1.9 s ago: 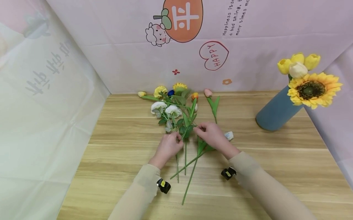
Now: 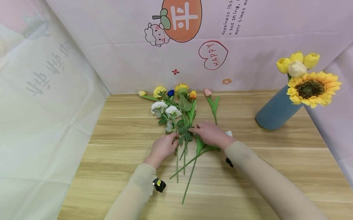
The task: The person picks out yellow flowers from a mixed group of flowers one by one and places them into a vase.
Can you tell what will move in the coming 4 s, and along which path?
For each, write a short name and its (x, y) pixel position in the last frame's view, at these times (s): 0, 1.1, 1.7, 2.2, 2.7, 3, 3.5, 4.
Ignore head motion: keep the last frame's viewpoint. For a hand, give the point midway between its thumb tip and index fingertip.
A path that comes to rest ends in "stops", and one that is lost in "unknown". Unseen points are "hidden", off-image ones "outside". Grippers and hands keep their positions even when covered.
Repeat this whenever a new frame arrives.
orange-yellow tulip: (192, 112) (197, 115) (199, 114) (198, 102) (209, 89) (217, 91) (231, 99) (234, 104)
white flower spray: (174, 128) (173, 128) (173, 127) (172, 127) (163, 125) (152, 124) (135, 126) (133, 128)
left hand: (182, 139) (178, 139) (178, 139) (177, 140) (165, 136) (150, 135) (126, 136) (130, 132)
right hand: (196, 131) (203, 130) (207, 128) (211, 114) (224, 102) (243, 96) (267, 97) (267, 99)

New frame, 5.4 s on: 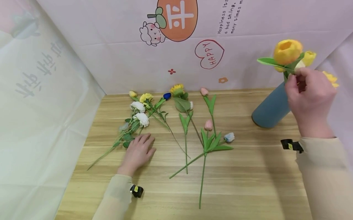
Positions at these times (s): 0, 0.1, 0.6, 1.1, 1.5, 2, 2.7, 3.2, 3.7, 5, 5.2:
orange-yellow tulip: (289, 66) (293, 64) (299, 62) (285, 69) stops
yellow carnation: (160, 114) (160, 114) (160, 114) (160, 114) (160, 114) (160, 114) (160, 114) (167, 110) (176, 107) (203, 87) (210, 79)
right hand: (302, 74) (304, 72) (303, 77) (299, 84) (240, 99) (190, 127) (181, 137) (196, 127) (207, 116) (258, 83) (268, 80)

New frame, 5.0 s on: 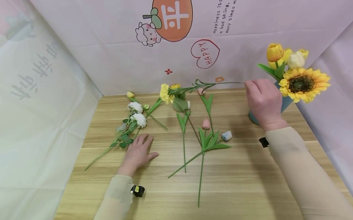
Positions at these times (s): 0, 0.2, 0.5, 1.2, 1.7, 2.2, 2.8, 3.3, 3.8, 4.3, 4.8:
yellow carnation: (199, 87) (205, 79) (224, 63) (281, 38) (263, 39) (270, 43) (271, 80) (281, 60) (282, 65) (288, 68) (288, 68)
right hand: (253, 81) (262, 78) (277, 76) (291, 83) (293, 72) (294, 73) (295, 83) (294, 80) (292, 79) (288, 89) (240, 101)

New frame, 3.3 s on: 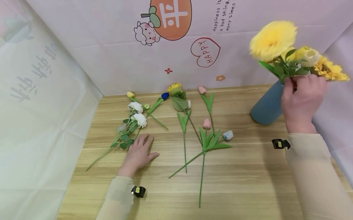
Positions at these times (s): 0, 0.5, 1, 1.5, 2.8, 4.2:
yellow carnation: (283, 58) (284, 63) (291, 66) stops
sunflower with broad leaves: (180, 104) (180, 104) (180, 104) (180, 104) (182, 104) (193, 88)
left hand: (159, 144) (159, 144) (159, 143) (165, 138) unknown
right hand: (297, 78) (295, 77) (290, 87) (241, 100) (195, 127) (226, 93)

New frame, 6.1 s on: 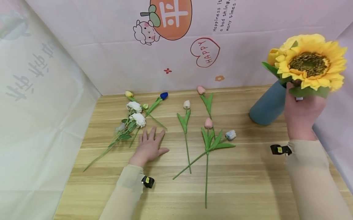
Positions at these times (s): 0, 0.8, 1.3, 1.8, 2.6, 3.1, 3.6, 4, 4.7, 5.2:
pale yellow tulip: (133, 100) (133, 100) (133, 100) (135, 101) (142, 103) (148, 107) (169, 106) (193, 117) (203, 122) (203, 120)

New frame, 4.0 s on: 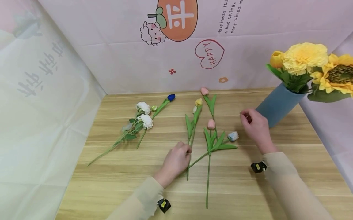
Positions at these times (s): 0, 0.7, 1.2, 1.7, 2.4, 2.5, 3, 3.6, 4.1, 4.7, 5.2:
pale yellow tulip: (196, 117) (205, 122) (206, 120) (206, 121) (206, 120) (207, 119) (200, 119) (216, 99) (226, 95) (244, 86) (287, 75)
left hand: (193, 154) (184, 142) (173, 139) unknown
right hand: (245, 115) (218, 125) (203, 132) (199, 136) (204, 135) (205, 134) (208, 124) (231, 105) (252, 93) (266, 85) (296, 80)

